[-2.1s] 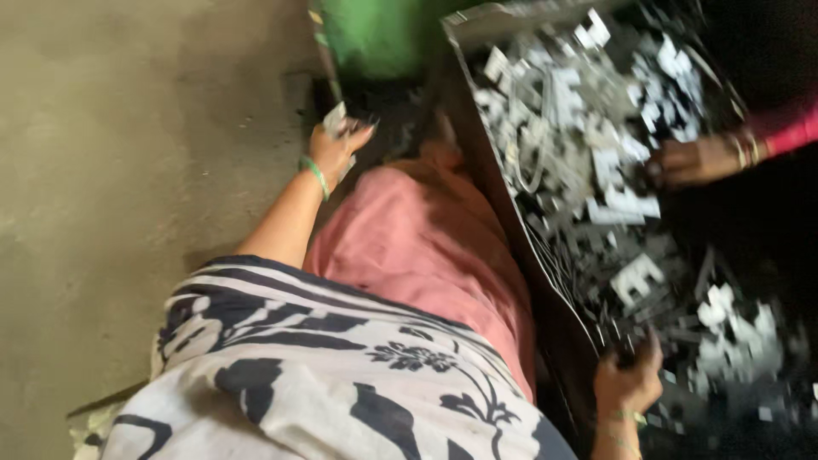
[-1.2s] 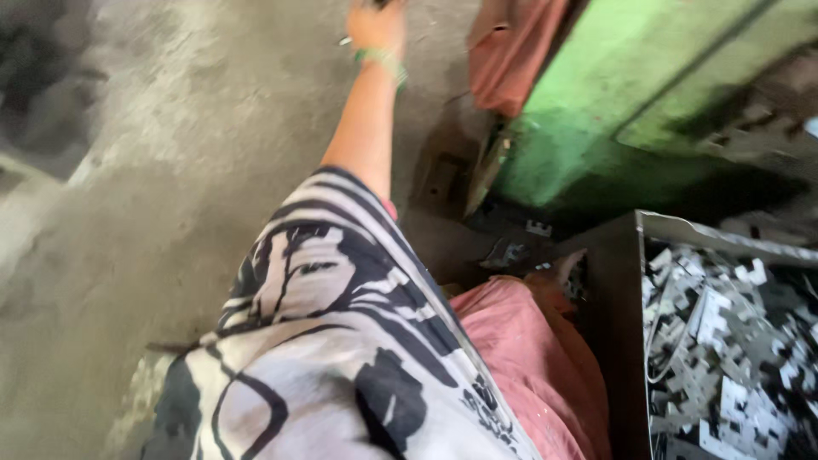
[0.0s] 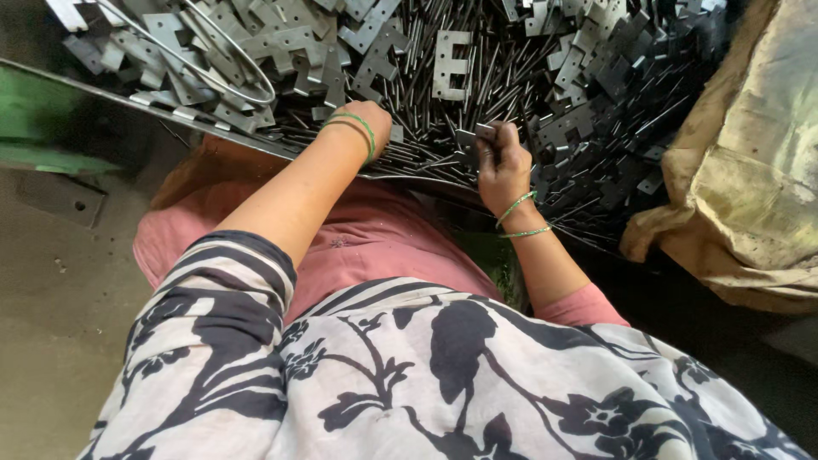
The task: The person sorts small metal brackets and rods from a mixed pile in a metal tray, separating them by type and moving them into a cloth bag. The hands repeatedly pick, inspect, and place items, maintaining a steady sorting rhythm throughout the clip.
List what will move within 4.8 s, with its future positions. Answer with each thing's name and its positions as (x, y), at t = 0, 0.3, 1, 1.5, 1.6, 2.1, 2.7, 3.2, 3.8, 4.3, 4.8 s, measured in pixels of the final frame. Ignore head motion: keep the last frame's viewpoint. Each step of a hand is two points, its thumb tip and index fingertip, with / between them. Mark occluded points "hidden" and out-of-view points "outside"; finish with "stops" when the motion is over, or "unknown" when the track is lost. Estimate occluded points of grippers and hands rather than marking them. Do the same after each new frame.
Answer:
dark notched hinge plate: (476, 135) (476, 131) (461, 100) (790, 66) outside outside outside outside hidden hidden hidden
silver notched hinge plate: (394, 133) (390, 143) (410, 126) (780, 60) outside outside outside outside hidden hidden hidden
grey notched hinge plate: hidden hidden hidden hidden hidden hidden (377, 108) (373, 108) (368, 109) (450, 139) outside
dark notched hinge plate: hidden hidden hidden hidden hidden (600, 30) (559, 77) (511, 152) (510, 128) (461, 140) outside
shiny E-shaped hinge plate: (450, 64) (450, 64) (450, 64) (450, 64) (450, 64) (450, 64) (450, 64) (450, 64) (450, 64) (450, 64) (430, 49)
left hand: (371, 141)/(372, 133) (372, 139)/(374, 135) (399, 87)/(433, 91) (400, 76)/(367, 31) (390, 89)/(362, 25) (392, 121)/(392, 101) (373, 119)/(389, 95) (376, 137)/(381, 130) (382, 79)/(400, 67) (440, 81)/(475, 102) (421, 105)/(434, 82)
right hand: (484, 141)/(490, 132) (482, 138)/(490, 124) (462, 141)/(477, 78) (746, 110)/(781, 86) outside (567, 55)/(632, 4) (574, 99)/(581, 63) (521, 168)/(517, 138) (510, 133)/(512, 117) (465, 158)/(461, 106) (804, 125)/outside

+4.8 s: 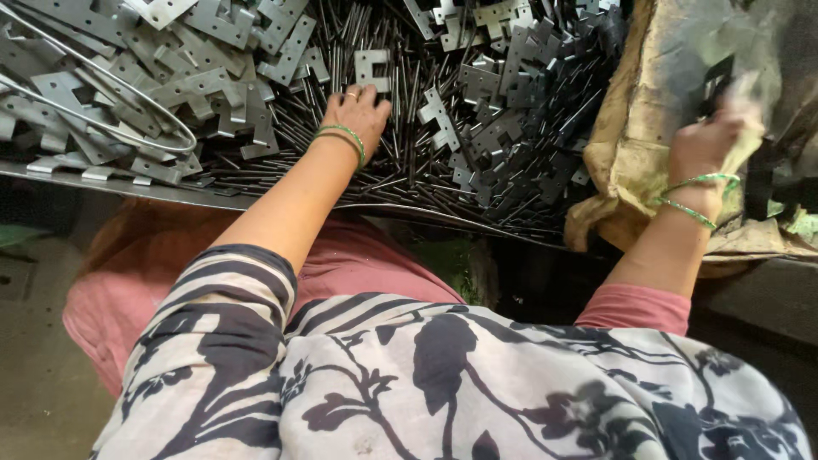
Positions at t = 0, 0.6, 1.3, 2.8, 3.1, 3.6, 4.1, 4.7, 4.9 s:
U-shaped metal rod: (102, 102) (102, 102) (102, 102) (102, 102) (102, 102) (102, 102) (48, 36) (298, 16) (437, 51)
grey notched hinge plate: (713, 87) (713, 113) (713, 113) hidden hidden hidden hidden hidden hidden
dark notched hinge plate: (720, 89) (724, 120) (724, 120) hidden hidden hidden hidden hidden hidden
shiny E-shaped hinge plate: (372, 77) (366, 157) (376, 85) (683, 59) (677, 102) (667, 175) (667, 175) hidden hidden
narrow notched hinge plate: (438, 118) (448, 142) (460, 170) (700, 65) (690, 112) (674, 185) (674, 185) hidden hidden
left hand: (369, 131)/(379, 108) (364, 175)/(359, 150) (363, 111)/(363, 75) (290, 145)/(317, 124) (49, 223)/(81, 208) (33, 267)/(54, 239) (14, 256)/(36, 224) (18, 261)/(35, 232) (23, 262)/(46, 237)
right hand: (707, 122)/(736, 92) (417, 109)/(447, 78) (475, 185)/(477, 173) (650, 96)/(654, 79) (721, 119)/(726, 102) (228, 108)/(212, 48) (168, 91)/outside (336, 88)/(352, 33) (432, 98)/(463, 95)

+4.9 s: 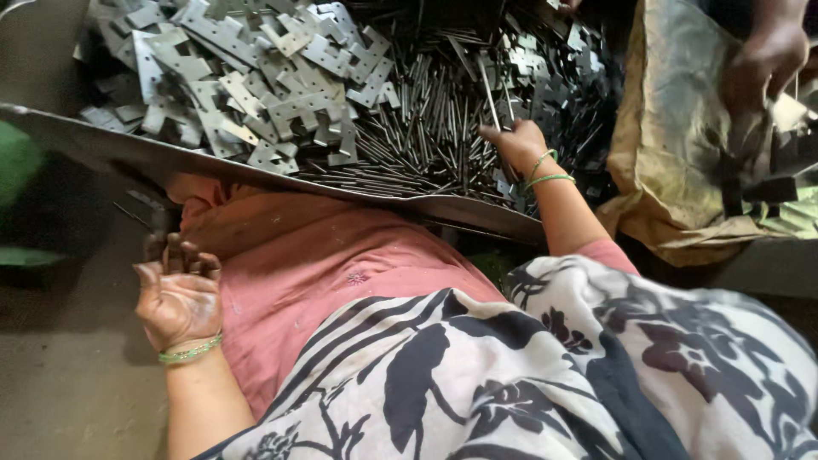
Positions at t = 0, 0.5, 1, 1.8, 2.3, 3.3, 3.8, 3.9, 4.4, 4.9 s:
U-shaped metal rod: (496, 96) (473, 103) (449, 110) (456, 106) (409, 114) (477, 118) (456, 113) (448, 91) (426, 86) (505, 131)
left hand: (133, 265)/(151, 244) (133, 267)/(150, 250) (354, 125)/(357, 111) (408, 77)/(404, 79) (361, 109)/(357, 101) (496, 79)/(486, 81) (449, 80)/(438, 71) (443, 69)/(431, 59) (418, 94)/(397, 68) (541, 239)/(525, 219)
right hand: (481, 133)/(500, 133) (493, 106)/(491, 99) (417, 115)/(419, 89) (415, 118)/(424, 89) (363, 141)/(368, 106) (465, 138)/(483, 114) (398, 120)/(414, 81) (378, 105)/(392, 69) (369, 129)/(373, 61) (513, 127)/(460, 144)

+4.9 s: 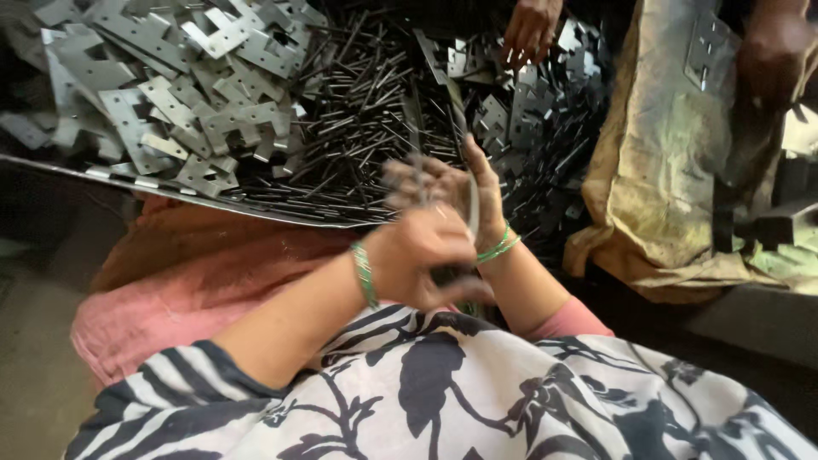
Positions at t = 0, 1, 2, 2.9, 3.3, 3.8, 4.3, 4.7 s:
U-shaped metal rod: (445, 160) (387, 100) (429, 76) (412, 82) (403, 101) (453, 150) (467, 185) (385, 61)
left hand: (477, 283)/(459, 261) (289, 144)/(282, 130) (280, 139)/(274, 130) (287, 136)/(280, 125) (274, 139)/(269, 132) (283, 141)/(276, 134) (287, 146)/(281, 136) (281, 144)/(273, 136)
right hand: (465, 148)/(410, 162) (401, 127)/(401, 85) (453, 117)/(459, 65) (427, 121)/(441, 56) (424, 135)/(425, 84) (497, 179)/(485, 148) (527, 232)/(514, 177) (400, 115)/(432, 58)

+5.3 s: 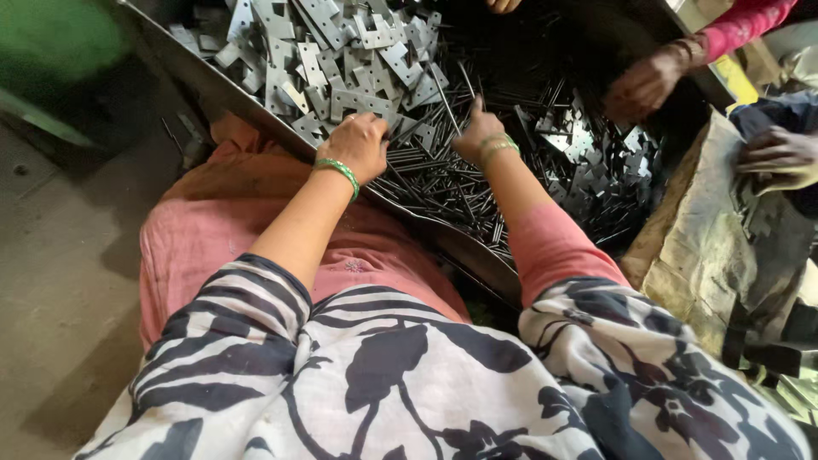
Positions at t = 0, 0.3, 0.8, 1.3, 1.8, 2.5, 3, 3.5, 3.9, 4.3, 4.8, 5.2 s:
U-shaped metal rod: (458, 100) (477, 163) (447, 78) (471, 114) (506, 204) (459, 117) (455, 205) (506, 135) (501, 217) (556, 165) (509, 192) (537, 205)
small bunch of dark metal pins: (386, 135) (393, 143) (388, 142) (394, 140) (400, 139) (396, 133) (398, 136) (396, 136) (405, 142) (401, 141) (406, 141) (412, 142)
left hand: (385, 143)/(382, 134) (388, 145)/(383, 134) (388, 146)/(385, 137) (382, 143)/(380, 136) (395, 146)/(391, 137) (394, 140)/(388, 135) (398, 147)/(393, 137) (397, 149)/(392, 137) (402, 151)/(398, 142) (403, 148)/(400, 139) (406, 149)/(401, 139) (413, 151)/(410, 141)
right hand: (464, 141)/(484, 93) (518, 214)/(507, 167) (451, 126)/(480, 71) (493, 148)/(498, 102) (545, 246)/(542, 194) (465, 159)/(475, 131) (510, 251)/(505, 198) (514, 171)/(528, 141) (539, 258)/(537, 213) (562, 202)/(578, 181) (514, 240)/(524, 212) (534, 250)/(564, 216)

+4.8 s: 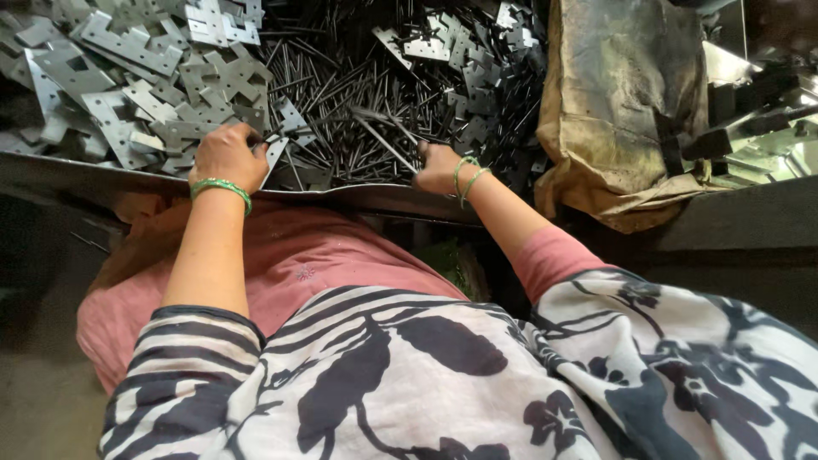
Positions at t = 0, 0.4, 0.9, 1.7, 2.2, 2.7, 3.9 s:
U-shaped metal rod: (394, 138) (422, 139) (523, 93) (524, 92) (490, 132) (499, 182) hidden
left hand: (263, 147)/(253, 140) (270, 146)/(263, 137) (274, 142)/(268, 134) (282, 138)/(275, 135) (276, 147)/(271, 142) (274, 149)/(269, 145) (225, 131)/(214, 89)
right hand: (419, 183)/(420, 150) (438, 184)/(454, 137) (496, 116)/(536, 116) (509, 125)/(520, 128) (509, 182)/(522, 152) (532, 228)/(540, 191) (207, 113)/(203, 77)

